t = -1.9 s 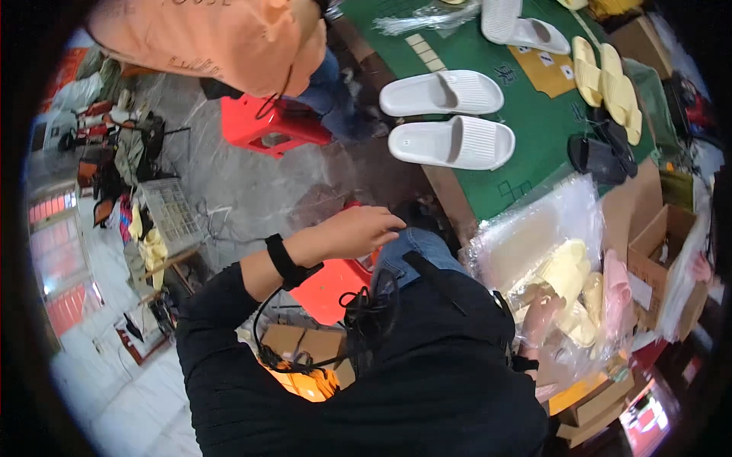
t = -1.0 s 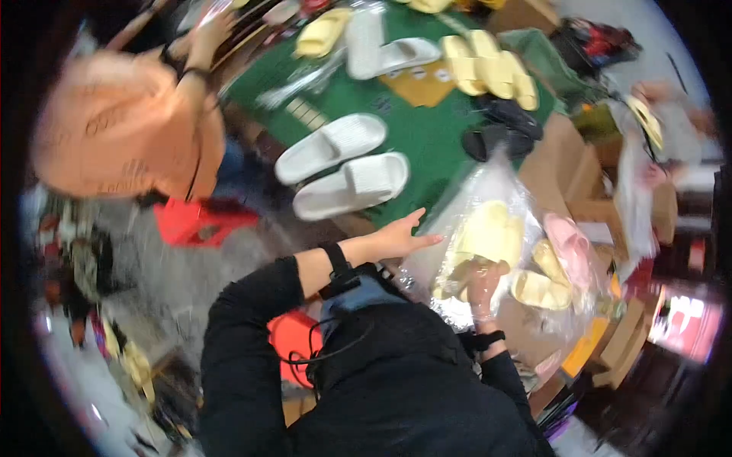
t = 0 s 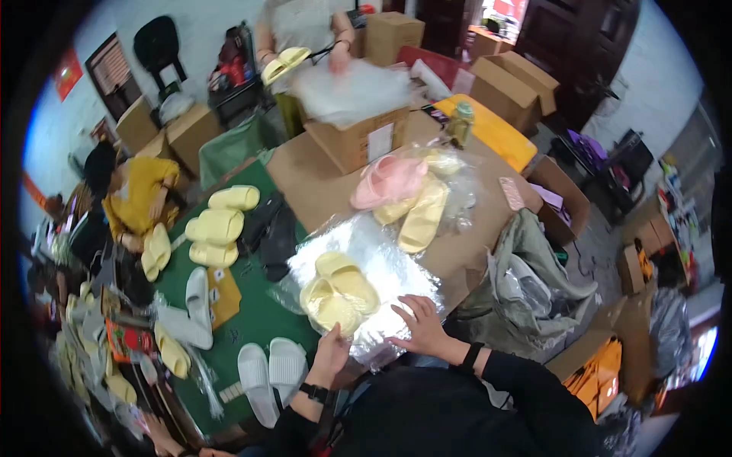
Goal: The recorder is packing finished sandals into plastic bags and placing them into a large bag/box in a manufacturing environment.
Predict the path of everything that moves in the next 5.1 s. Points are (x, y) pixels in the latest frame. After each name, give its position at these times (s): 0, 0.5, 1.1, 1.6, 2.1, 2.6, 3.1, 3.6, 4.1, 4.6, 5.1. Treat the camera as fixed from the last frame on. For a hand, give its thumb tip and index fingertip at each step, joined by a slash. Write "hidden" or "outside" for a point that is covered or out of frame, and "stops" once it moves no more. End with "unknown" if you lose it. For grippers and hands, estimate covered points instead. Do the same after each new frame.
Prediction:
bagged pair of yellow sandals: (339, 294) (355, 285) (372, 256) (384, 279) (440, 243) (391, 243) (440, 236) (445, 249) (443, 264) (439, 264) (439, 269)
pair of white sandals: (272, 377) (272, 377) (276, 380) (283, 341) (346, 287) (340, 288) stops
bagged pair of pink sandals: (389, 182) (389, 182) (389, 182) (389, 182) (389, 182) (389, 181) (384, 229) (373, 252) (354, 258) stops
bagged pair of yellow sandals: (417, 213) (417, 213) (417, 213) (417, 213) (417, 213) (417, 213) (417, 213) (412, 196) (415, 221) stops
bagged pair of yellow sandals: (440, 163) (440, 163) (440, 163) (440, 163) (440, 163) (440, 163) (440, 163) (440, 163) (440, 163) (413, 192) (434, 200)
bagged pair of light gray sandals: (460, 206) (460, 206) (460, 206) (460, 206) (460, 206) (460, 206) (460, 206) (460, 206) (452, 175) (430, 179) (439, 186)
left hand: (336, 327)/(341, 322) (357, 331)/(361, 319) (289, 391)/(268, 390) (275, 347)/(271, 353) (388, 305)/(363, 267) (369, 288)/(361, 268) (390, 257)/(395, 247) (413, 261)/(418, 250) (408, 262)/(408, 254) (401, 270)/(404, 258) (391, 271)/(396, 258)
right hand: (391, 337)/(387, 307) (379, 299)/(366, 287) (406, 237)/(394, 232) (418, 263)/(412, 254) (430, 261)/(425, 254) (401, 202)/(418, 174) (386, 235)/(383, 229) (416, 219)/(413, 218) (457, 170)/(467, 168) (458, 204)/(463, 209) (470, 200)/(474, 195)

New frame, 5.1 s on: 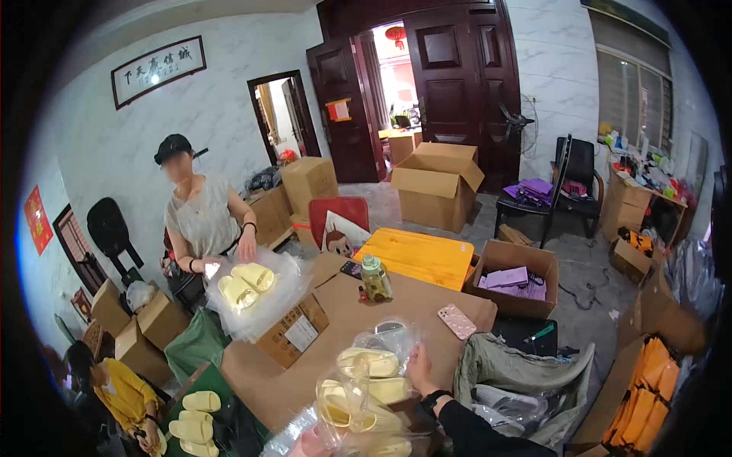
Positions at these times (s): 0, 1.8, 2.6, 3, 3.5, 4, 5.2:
bagged pair of yellow sandals: (383, 448) outside (548, 400) (490, 426) (525, 407) (512, 410) (461, 431)
bagged pair of pink sandals: (309, 442) (456, 410) (514, 339) (443, 352) (480, 392) (508, 420) hidden
bagged pair of yellow sandals: (372, 372) (564, 410) (599, 354) (554, 382) hidden hidden hidden
bagged pair of light gray sandals: (387, 340) (581, 379) (623, 374) (572, 398) (577, 404) (574, 369) (545, 374)
large gray-green woven sack: (520, 383) (520, 383) (487, 447) (492, 348) (557, 370) (508, 352) (496, 402)
left hand: outside/(334, 451) outside (469, 452)/(473, 440) (488, 447)/(494, 435) outside/(467, 452) (458, 448)/(464, 442) outside
right hand: (411, 356)/(414, 349) (576, 427)/(579, 419) (602, 371)/(606, 362) (563, 399)/(564, 398) (559, 402)/(563, 387) (553, 409)/(554, 387) (488, 416)/(488, 415)

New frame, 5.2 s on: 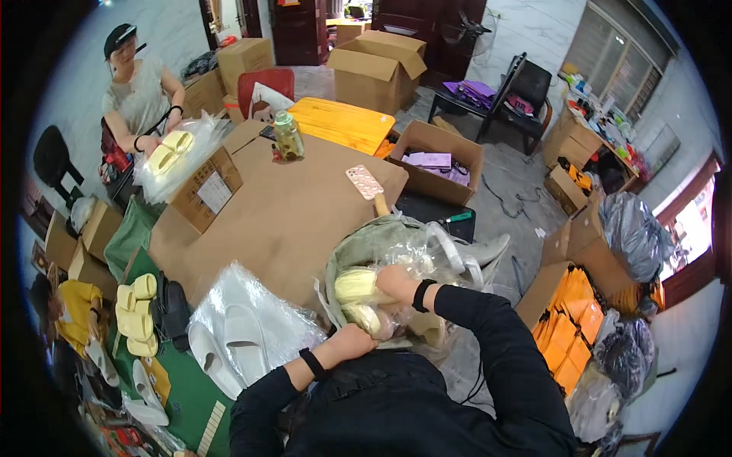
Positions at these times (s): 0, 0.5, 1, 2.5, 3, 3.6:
bagged pair of yellow sandals: (360, 297) (358, 300) (356, 298) (373, 305) stops
bagged pair of light gray sandals: (452, 254) (447, 273) (451, 280) (392, 248) (390, 268) (393, 275)
large gray-green woven sack: (395, 268) (404, 267) (405, 271) (413, 294) (416, 286) (416, 279)
left hand: (367, 347)/(367, 345) (370, 347)/(368, 347) (366, 355)/(370, 349) (363, 347)/(361, 340) (340, 282)/(333, 281) (333, 273)/(333, 269)
right hand: (388, 285)/(388, 283) (387, 292)/(388, 292) (381, 292)/(380, 281) (395, 274)/(395, 238) (399, 311)/(393, 277) (377, 309)/(370, 284)

